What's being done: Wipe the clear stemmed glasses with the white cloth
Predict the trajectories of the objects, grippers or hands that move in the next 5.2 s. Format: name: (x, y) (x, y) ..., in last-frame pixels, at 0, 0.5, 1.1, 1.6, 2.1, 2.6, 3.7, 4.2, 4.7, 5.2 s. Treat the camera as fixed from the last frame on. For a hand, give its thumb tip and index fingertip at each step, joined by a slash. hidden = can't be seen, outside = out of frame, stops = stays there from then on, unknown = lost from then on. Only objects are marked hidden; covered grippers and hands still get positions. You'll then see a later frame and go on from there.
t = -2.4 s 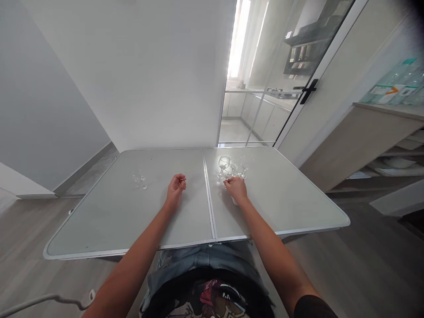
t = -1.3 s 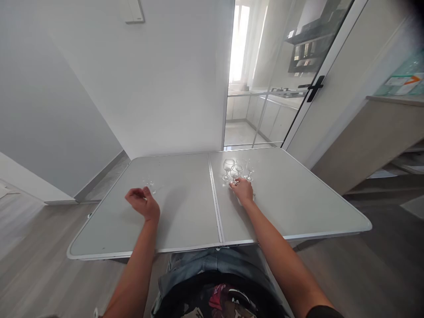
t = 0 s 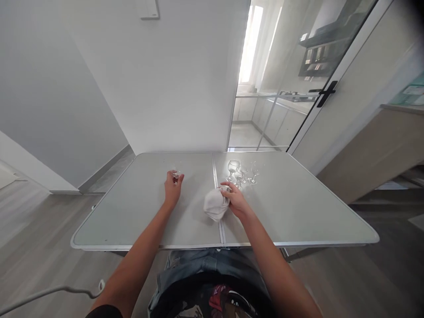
clear stemmed glass: (176, 175) (191, 184) (198, 192) (201, 196) stops
white cloth: (216, 204) (210, 188) (207, 188) (207, 195) (204, 196) (211, 198) (206, 197) (206, 193) stops
left hand: (182, 176)/(177, 174) (196, 190)/(190, 182) (200, 197)/(196, 189) (201, 202)/(199, 192) (202, 202)/(199, 191) (202, 202)/(198, 191) (202, 203)/(198, 191) (203, 203)/(200, 188) (202, 199)/(199, 184) (205, 203)/(200, 191)
right hand: (222, 191)/(222, 184) (220, 184)/(219, 182) (212, 192)/(217, 191) (209, 204)/(208, 194) (215, 205)/(215, 207) (216, 202)/(217, 197) (215, 205)/(220, 203) (217, 203)/(219, 206) (216, 201)/(223, 198) (223, 200)/(223, 203)

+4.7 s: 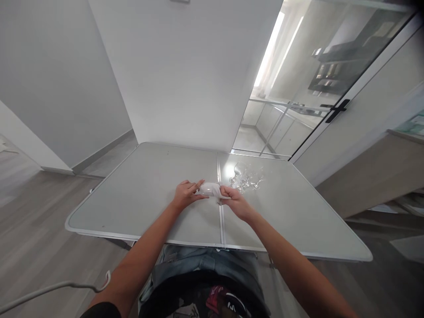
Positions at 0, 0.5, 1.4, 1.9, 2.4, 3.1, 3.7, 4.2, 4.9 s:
white cloth: (213, 191) (213, 190) (214, 192) (216, 190) (225, 183) (216, 189) (216, 185) (218, 184) (211, 177)
left hand: (206, 196)/(204, 181) (208, 201)/(204, 188) (209, 203)/(206, 190) (208, 197)/(204, 186) (207, 196)/(203, 185) (208, 199)/(205, 187) (209, 196)/(205, 186) (208, 196)/(204, 185) (207, 192)/(202, 198)
right hand: (222, 201)/(230, 198) (227, 200)/(227, 203) (225, 201)/(223, 206) (224, 198)/(227, 196) (231, 190)/(229, 188) (223, 200)/(219, 201) (221, 192)/(219, 185) (229, 190)/(228, 190) (218, 193)/(213, 182)

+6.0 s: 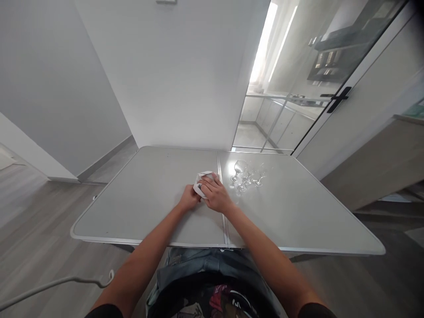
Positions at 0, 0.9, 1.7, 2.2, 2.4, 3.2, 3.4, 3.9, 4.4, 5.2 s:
clear stemmed glass: (203, 185) (200, 176) (210, 187) (201, 177) (200, 175) (206, 184) (207, 183) (202, 182) (206, 188) (202, 179)
white cloth: (201, 183) (208, 180) (207, 178) (207, 180) (204, 178) (206, 178) (211, 178) (204, 177) (206, 187) (202, 183)
left hand: (203, 194)/(200, 198) (200, 182)/(198, 189) (208, 195)/(205, 198) (200, 183)/(199, 190) (200, 182)/(198, 188) (206, 192)/(202, 197) (205, 190)/(202, 194) (202, 188)/(200, 191) (206, 194)/(203, 196) (201, 187)/(200, 191)
right hand: (203, 194)/(198, 191) (209, 180)/(206, 176) (206, 176)/(206, 179) (207, 182)/(205, 174) (200, 190)/(199, 174) (204, 174)/(204, 178) (213, 169)/(208, 171) (200, 190)/(195, 183) (203, 183)/(205, 186) (203, 181)/(200, 174)

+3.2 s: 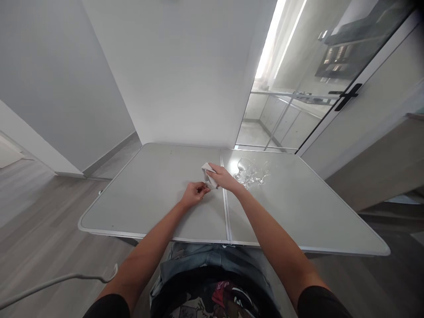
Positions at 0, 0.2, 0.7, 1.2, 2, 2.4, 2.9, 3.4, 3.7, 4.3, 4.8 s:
clear stemmed glass: (209, 181) (211, 180) (205, 179) (209, 186) (205, 177) (205, 181) (209, 179) (195, 172) (198, 176) stops
white cloth: (209, 175) (214, 176) (208, 174) (209, 184) (205, 180) (203, 179) (215, 176) (205, 177) (211, 181) (210, 190) (211, 191)
left hand: (209, 189)/(205, 194) (208, 187)/(204, 191) (205, 186)/(203, 188) (209, 191)/(206, 193) (204, 185)/(203, 188) (205, 192)/(203, 194) (209, 187)/(205, 193) (198, 177)/(200, 175) (203, 180)/(201, 175) (204, 183)/(197, 168) (199, 181)/(199, 170)
right hand: (207, 172)/(207, 175) (216, 166)/(211, 169) (204, 187)/(199, 180) (206, 180)/(208, 183) (206, 178)/(204, 171) (203, 176)/(201, 177) (211, 163)/(203, 170) (209, 175)/(207, 173) (215, 176)/(212, 178) (210, 184)/(206, 183) (217, 180)/(209, 185)

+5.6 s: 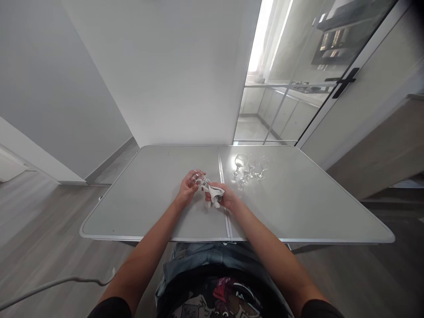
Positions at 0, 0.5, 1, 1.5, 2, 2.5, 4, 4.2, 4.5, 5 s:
clear stemmed glass: (200, 180) (197, 178) (197, 177) (197, 178) (197, 178) (197, 178) (198, 179) (199, 180) (190, 175) (195, 175)
white cloth: (214, 195) (208, 187) (208, 187) (205, 187) (207, 191) (206, 185) (208, 190) (213, 193) (216, 182) (213, 185)
left hand: (198, 185)/(200, 172) (198, 184)/(198, 171) (198, 183)/(198, 171) (196, 181)/(194, 170) (197, 183)/(197, 171) (199, 185)/(198, 171) (198, 184)/(199, 172) (199, 186)/(201, 173) (188, 179)/(187, 167) (197, 182)/(191, 168)
right hand: (208, 182)/(205, 190) (205, 184)/(205, 182) (206, 183)/(205, 182) (203, 192)/(205, 188) (206, 182)/(207, 183) (206, 189)/(208, 186) (207, 182)/(208, 182) (210, 180)/(209, 185) (223, 172)/(222, 176) (218, 172)/(216, 176)

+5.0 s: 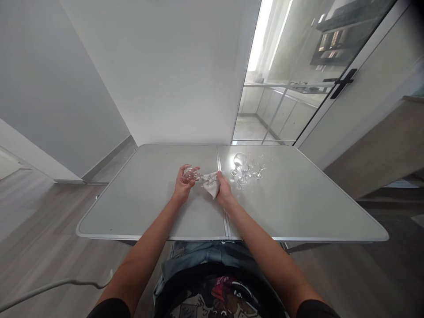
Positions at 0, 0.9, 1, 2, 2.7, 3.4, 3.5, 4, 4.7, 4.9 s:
clear stemmed glass: (194, 174) (191, 172) (193, 173) (191, 173) (191, 174) (193, 176) (195, 176) (211, 178) (255, 171) (256, 171)
white cloth: (211, 184) (212, 176) (213, 176) (210, 179) (210, 181) (221, 191) (219, 193) (220, 188) (260, 194) (260, 195)
left hand: (195, 181)/(190, 167) (195, 178)/(186, 166) (197, 179)/(189, 167) (194, 178)/(186, 164) (194, 178)/(186, 165) (197, 179)/(189, 165) (198, 181)/(191, 166) (203, 186)/(204, 173) (214, 197)/(212, 199) (215, 197)/(212, 199)
right hand: (217, 171)/(215, 175) (216, 174)/(213, 170) (218, 173)/(215, 169) (214, 174)/(211, 171) (216, 174)/(212, 169) (221, 181)/(219, 178) (215, 182)/(212, 177) (215, 185)/(214, 184) (253, 177)/(254, 176) (253, 177)/(254, 177)

